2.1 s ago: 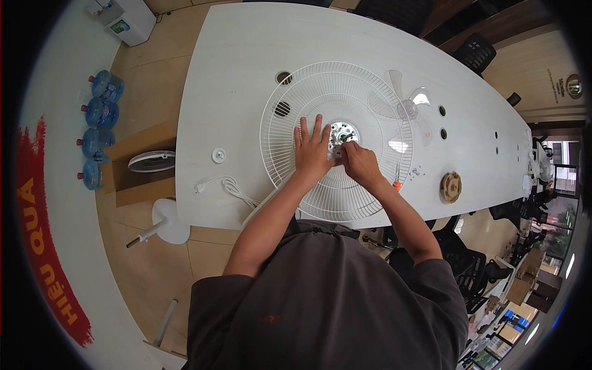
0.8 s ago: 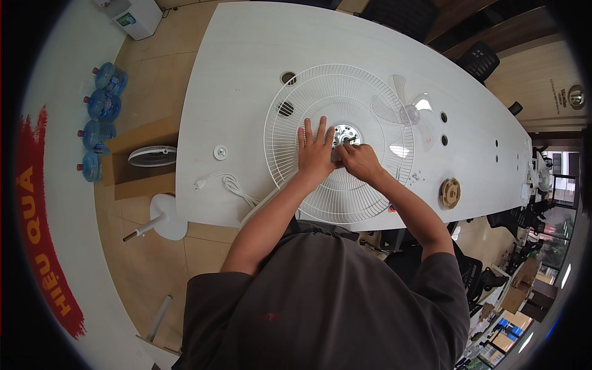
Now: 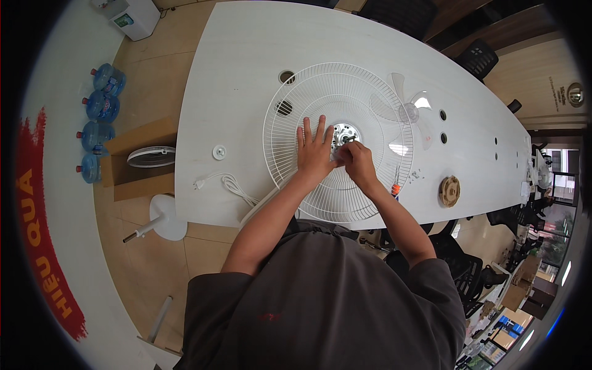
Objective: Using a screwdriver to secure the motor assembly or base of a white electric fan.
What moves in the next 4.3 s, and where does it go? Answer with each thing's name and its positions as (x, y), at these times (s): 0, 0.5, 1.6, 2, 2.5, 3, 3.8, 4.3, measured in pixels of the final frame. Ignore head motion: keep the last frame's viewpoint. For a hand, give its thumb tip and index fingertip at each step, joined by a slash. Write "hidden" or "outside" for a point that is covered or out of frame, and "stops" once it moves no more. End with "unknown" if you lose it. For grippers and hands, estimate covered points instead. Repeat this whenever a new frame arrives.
orange and blue screwdriver: (396, 188) (396, 188) (394, 189) (399, 187) (422, 179) (362, 159) stops
right hand: (341, 153)/(343, 149) (337, 159)/(338, 151) (391, 200)/(403, 201) (393, 199)/(398, 201) (435, 193)/(443, 185) (371, 166)/(382, 155) stops

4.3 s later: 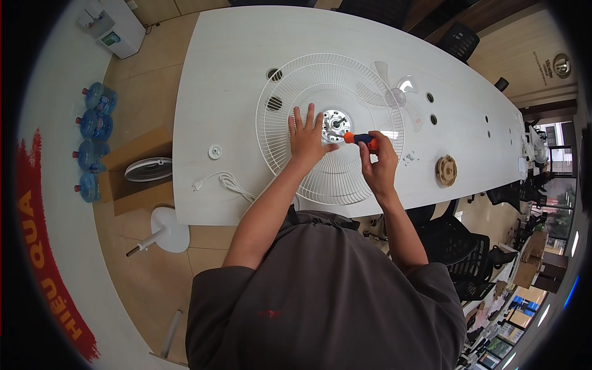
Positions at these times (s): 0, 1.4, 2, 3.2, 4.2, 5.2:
right hand: (361, 144)/(370, 133) (350, 121)/(361, 114) (352, 129)/(364, 113) (344, 127)/(354, 111) (343, 138)/(355, 119) (350, 129)/(359, 114)

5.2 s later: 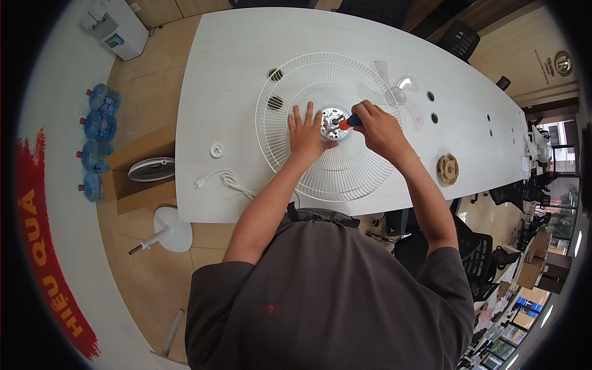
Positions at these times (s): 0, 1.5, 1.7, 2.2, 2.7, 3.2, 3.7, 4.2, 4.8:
right hand: (349, 126)/(358, 111) (350, 120)/(368, 114) (350, 129)/(356, 108) (355, 127)/(366, 121) (367, 128)/(360, 119) (362, 130)/(364, 126) (350, 129)/(357, 113) (363, 134)/(356, 130) (358, 133)/(355, 116)

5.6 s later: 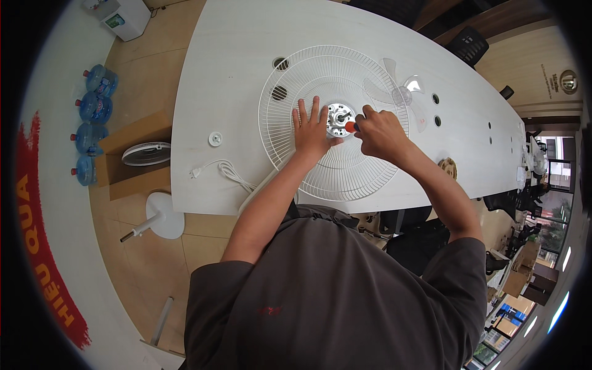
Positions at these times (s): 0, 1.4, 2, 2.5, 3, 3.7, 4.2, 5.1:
orange and blue screwdriver: (351, 127) (346, 125) (405, 136) (390, 182) (381, 177) stops
small metal screw: hidden hidden hidden hidden hidden (410, 173) (359, 123) (339, 118)
right hand: (365, 136)/(365, 129) (361, 135)/(360, 127) (412, 147)/(416, 134) (380, 190)/(383, 189) (384, 177)/(390, 179) (407, 170)/(407, 171) (360, 127)/(360, 122) (345, 124)/(341, 118)

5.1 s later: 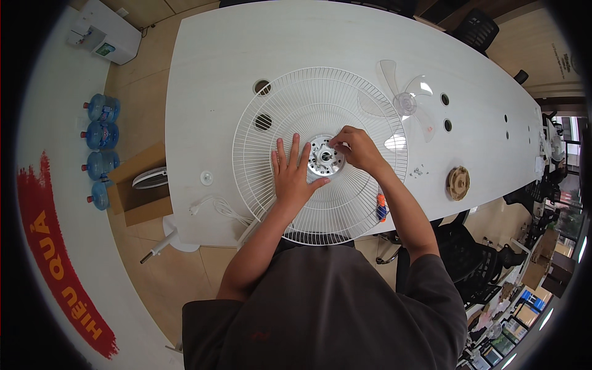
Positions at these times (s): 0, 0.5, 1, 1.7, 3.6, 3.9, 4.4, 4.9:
orange and blue screwdriver: (381, 200) (381, 200) (381, 200) (381, 200) (381, 200) (381, 200) (381, 200) (437, 197)
right hand: (337, 149)/(332, 143) (336, 147)/(333, 145) (341, 145)/(340, 141) (335, 146)/(333, 143) (336, 142)/(335, 138) (347, 140)/(347, 136) (381, 206)/(394, 198) (435, 199)/(444, 196)

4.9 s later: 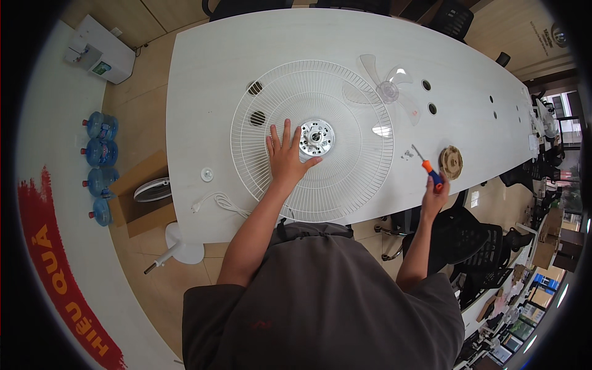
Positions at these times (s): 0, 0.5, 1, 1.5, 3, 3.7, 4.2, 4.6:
orange and blue screwdriver: (427, 166) (345, 122) (336, 120) (336, 121) (338, 120) (333, 120) stops
right hand: (428, 177)/(437, 173) (361, 138)/(360, 123) (353, 138)/(350, 124) (352, 138)/(350, 125) (354, 132)/(355, 117) (338, 128)/(355, 117) (334, 122)/(345, 104) (339, 121)/(344, 107)

